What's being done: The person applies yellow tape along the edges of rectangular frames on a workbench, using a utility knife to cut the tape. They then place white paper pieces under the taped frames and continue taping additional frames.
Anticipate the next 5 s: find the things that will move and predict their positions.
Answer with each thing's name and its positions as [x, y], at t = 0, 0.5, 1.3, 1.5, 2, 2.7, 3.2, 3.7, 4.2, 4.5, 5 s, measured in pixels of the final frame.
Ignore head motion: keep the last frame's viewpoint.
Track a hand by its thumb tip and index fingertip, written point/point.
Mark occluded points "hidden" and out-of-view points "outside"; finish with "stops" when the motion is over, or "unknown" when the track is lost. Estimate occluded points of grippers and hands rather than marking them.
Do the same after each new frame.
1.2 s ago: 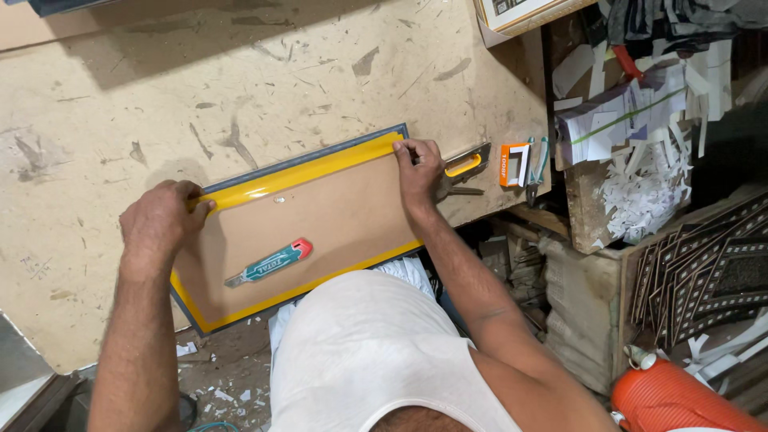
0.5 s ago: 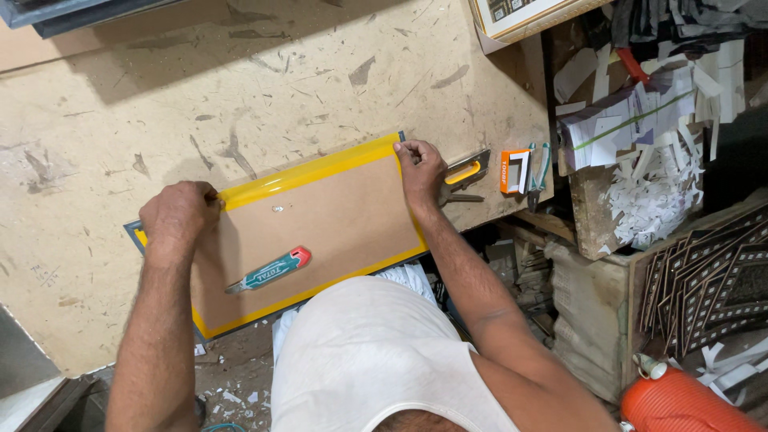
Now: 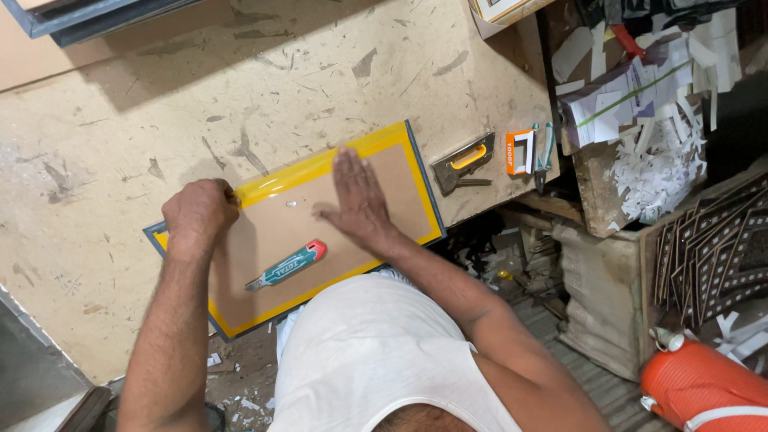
yellow tape roll: [229, 198] [177, 210] [153, 230] [155, 228] [152, 224] [151, 227] [151, 227] [131, 220] [69, 239] stops
teal and red utility knife: [289, 264] [289, 264] [289, 264] [289, 264] [289, 264] [237, 265] [196, 264] [230, 273] [250, 258] stops
left hand: [235, 203]/[229, 194] [209, 219]/[209, 194] [163, 241]/[165, 225] [164, 240]/[167, 223] [165, 235]/[167, 213] [168, 237]/[163, 221] [168, 238]/[163, 224] [136, 222]/[131, 215] [151, 226]/[123, 209] [195, 228]/[183, 215] [195, 223]/[181, 217]
right hand: [317, 208]/[343, 151] [348, 167]/[397, 117] [350, 162]/[397, 117] [350, 161]/[397, 116] [154, 298]/[180, 217] [236, 270]/[246, 256] [185, 270]/[205, 259] [214, 285]/[234, 277] [201, 246]/[176, 226] [234, 223]/[214, 204] [382, 141]/[382, 134]

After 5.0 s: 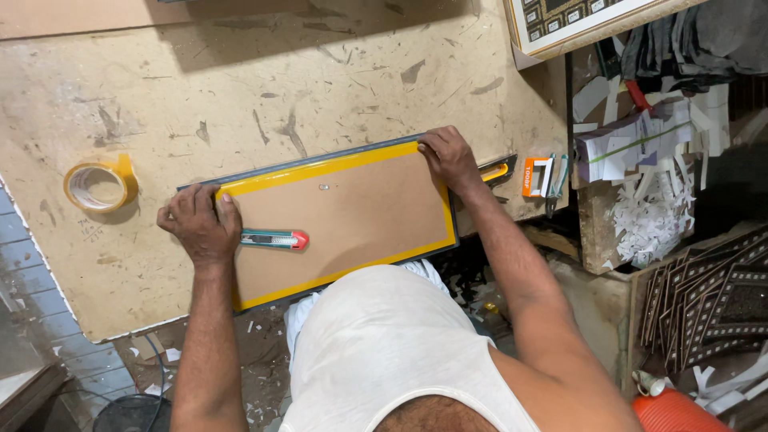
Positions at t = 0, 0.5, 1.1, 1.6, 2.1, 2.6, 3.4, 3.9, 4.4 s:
rectangular frame with brown backing: [330, 222] [334, 219] [336, 220] [325, 207] [332, 210] [330, 232] [371, 227] [375, 229] [360, 228]
teal and red utility knife: [271, 239] [271, 239] [271, 239] [315, 222] [448, 120] stops
white paper piece: [589, 97] [589, 97] [589, 97] [589, 97] [589, 97] [588, 95] [488, 180] [476, 181] [477, 186]
left hand: [227, 191]/[215, 182] [227, 188]/[215, 176] [227, 188]/[216, 178] [364, 228]/[331, 200] [406, 260]/[382, 208] [359, 270]/[363, 240] [475, 200]/[470, 176] [475, 191]/[475, 175] [462, 197]/[468, 177]
right hand: [416, 144]/[418, 137] [250, 179]/[250, 175] [453, 135]/[458, 133] [522, 201]/[527, 202] [595, 97]/[624, 71] [581, 95]/[579, 87] [487, 191]/[493, 182] [458, 184]/[465, 178] [468, 190]/[483, 178]

